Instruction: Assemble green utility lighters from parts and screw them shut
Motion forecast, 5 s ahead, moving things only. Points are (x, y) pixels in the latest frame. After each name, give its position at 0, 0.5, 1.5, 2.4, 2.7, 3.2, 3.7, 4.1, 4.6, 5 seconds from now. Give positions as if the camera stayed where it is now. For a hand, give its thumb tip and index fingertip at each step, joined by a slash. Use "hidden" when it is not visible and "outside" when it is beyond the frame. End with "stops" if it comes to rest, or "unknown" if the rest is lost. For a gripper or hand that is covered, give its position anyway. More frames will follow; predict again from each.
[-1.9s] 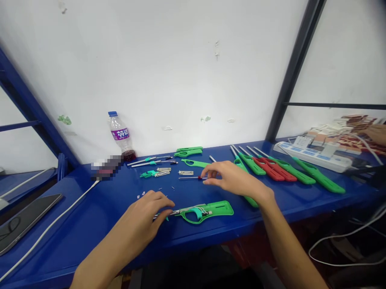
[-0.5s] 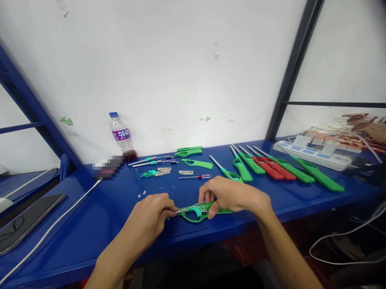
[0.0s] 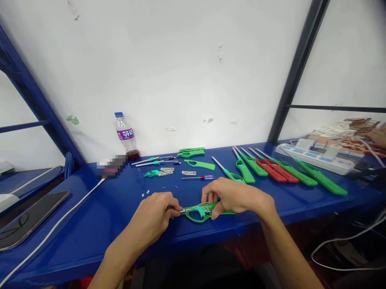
clear lighter fuel tank: (189, 173) (189, 173) (189, 173) (189, 173) (189, 173) (186, 172) (181, 169) (168, 178) (166, 179) (166, 181)
small white plastic piece: (148, 192) (148, 192) (148, 192) (145, 191) (144, 190) (147, 187) (152, 180) (158, 177) (158, 178) (160, 181)
left hand: (174, 210)/(180, 215) (174, 210)/(180, 214) (174, 208)/(181, 209) (148, 190)/(152, 187) (145, 190)/(147, 193) (146, 187)/(147, 191) (152, 181)/(153, 182) (159, 178)/(157, 178) (160, 179)/(157, 180) (164, 180)/(157, 177)
right hand: (214, 222)/(207, 210) (215, 222)/(206, 210) (200, 198)/(200, 195) (206, 180)/(197, 180) (199, 180)/(192, 180) (186, 174)/(188, 169) (181, 172)/(182, 168) (169, 181)/(168, 176) (166, 184)/(166, 178) (167, 185)/(166, 181)

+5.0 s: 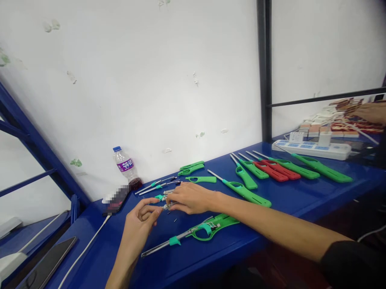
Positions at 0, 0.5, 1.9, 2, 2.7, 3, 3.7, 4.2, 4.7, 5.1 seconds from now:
green utility lighter: (203, 230) (203, 230) (204, 228) (203, 228) (182, 237) (184, 236) (187, 237) stops
clear lighter fuel tank: (169, 206) (171, 211) (171, 192) (171, 192) (170, 194) (195, 215) (199, 222) stops
left hand: (165, 206)/(160, 202) (169, 210)/(162, 207) (200, 221)/(206, 222) (198, 223)/(205, 225) (181, 224)/(185, 230) (183, 224)/(187, 232) (186, 224)/(190, 231) (186, 224)/(190, 231) (188, 223)/(191, 231) (189, 221)/(192, 229)
right hand: (170, 210)/(169, 205) (174, 214)/(175, 210) (175, 192)/(171, 190) (174, 193)/(171, 191) (173, 197)/(170, 194) (192, 216)/(189, 213) (201, 217)/(197, 222) stops

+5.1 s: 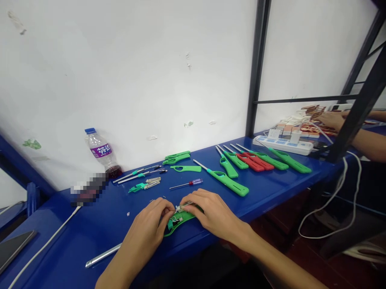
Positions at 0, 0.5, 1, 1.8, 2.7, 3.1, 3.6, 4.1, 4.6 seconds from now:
green utility lighter: (171, 224) (173, 223) (173, 222) (175, 222) stops
clear lighter fuel tank: (182, 208) (184, 208) (184, 208) (188, 206) (191, 205) (192, 204) (193, 202) stops
left hand: (171, 209)/(174, 216) (171, 208)/(175, 216) (172, 207)/(176, 215) (173, 209)/(176, 214) (174, 207)/(178, 213) (175, 206)/(179, 213) (175, 206)/(178, 211) (170, 206)/(176, 202) (177, 226)/(179, 213)
right hand: (184, 206)/(180, 208) (186, 207)/(180, 208) (186, 207)/(180, 207) (187, 208)/(182, 208) (189, 206)/(187, 208) (189, 205)/(187, 207) (188, 204)/(188, 204) (188, 200)/(187, 200) (189, 197)/(189, 202)

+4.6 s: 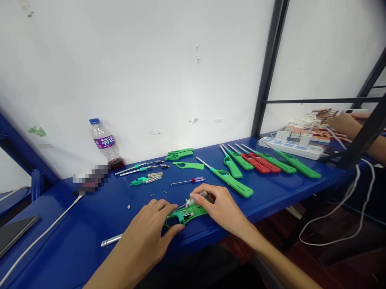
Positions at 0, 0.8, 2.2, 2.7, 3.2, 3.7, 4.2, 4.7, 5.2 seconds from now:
green lighter casing half: (189, 165) (189, 165) (189, 165) (189, 165) (189, 165) (187, 165) (182, 165) (173, 164) (171, 183)
clear lighter fuel tank: (197, 200) (193, 207) (192, 210) (192, 209) (195, 206) stops
left hand: (177, 222)/(180, 209) (172, 224)/(178, 214) (171, 223)/(185, 215) (172, 223)/(184, 213) (173, 221)/(185, 210) (152, 208)/(158, 201) (146, 203)/(148, 204) (150, 202)/(153, 201) (145, 201)/(152, 188)
right hand: (191, 194)/(191, 199) (187, 207)/(188, 207) (192, 203)/(191, 212) (192, 202)/(189, 210) (190, 179)/(188, 181) (191, 173)/(190, 166) (188, 172)/(186, 166) (185, 163)/(174, 160) (184, 180)/(169, 179)

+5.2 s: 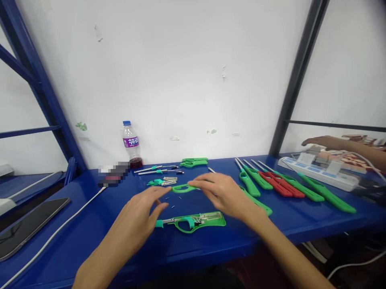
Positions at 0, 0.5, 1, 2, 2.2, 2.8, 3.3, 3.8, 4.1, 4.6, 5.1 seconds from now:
green utility lighter: (187, 222) (188, 223) (188, 224) (187, 224) (186, 222) (192, 211) (196, 207) (203, 207) (207, 211) (208, 217) (206, 219)
green lighter casing half: (191, 188) (193, 215) (194, 218) (195, 221) (196, 220) (201, 210) (204, 208) (212, 207) (218, 212) (218, 216) (217, 218)
left hand: (165, 200)/(171, 189) (171, 216)/(175, 215) (170, 218)/(175, 220) (166, 218)/(171, 214) (152, 223)/(156, 219) (171, 206)/(179, 202) (173, 199)/(185, 194) (178, 202)/(191, 196) (184, 208)/(197, 202) (179, 220)/(197, 217) (186, 218)/(194, 223)
right hand: (202, 186)/(189, 184) (204, 219)/(192, 213) (201, 221)/(190, 216) (201, 227)/(190, 220) (201, 228)/(190, 219) (207, 218)/(196, 202) (211, 219)/(201, 202) (217, 205)/(210, 217) (223, 202)/(215, 216) (215, 234)/(220, 227) (211, 231)/(215, 229)

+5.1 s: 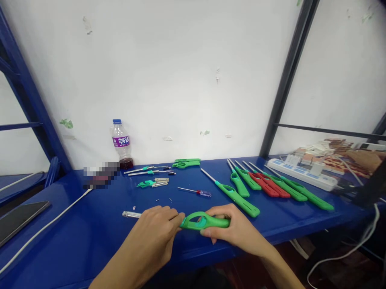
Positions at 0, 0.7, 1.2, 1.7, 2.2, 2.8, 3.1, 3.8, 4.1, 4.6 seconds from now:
green utility lighter: (195, 221) (193, 224) (196, 209) (198, 202) (214, 194) (215, 196) (208, 197) (183, 220) (178, 223) (169, 226)
green lighter casing half: (206, 220) (204, 224) (207, 207) (209, 204) (220, 203) (222, 204) (216, 206) (191, 221) (186, 223) (177, 226)
left hand: (175, 221)/(183, 226) (184, 227)/(184, 223) (182, 214)/(188, 202) (179, 204)/(188, 192) (174, 206)/(182, 202) (160, 200)/(168, 196) (143, 192)/(149, 188) (172, 222)/(183, 220) (161, 227)/(176, 224) (152, 230)/(170, 217)
right hand: (200, 233)/(204, 232) (211, 228)/(195, 230) (227, 195)/(205, 203) (223, 212)/(210, 191) (215, 213)/(219, 222) (217, 214)/(223, 222) (212, 222)/(209, 228) (202, 230)/(195, 216) (197, 233)/(188, 221) (196, 230)/(189, 215)

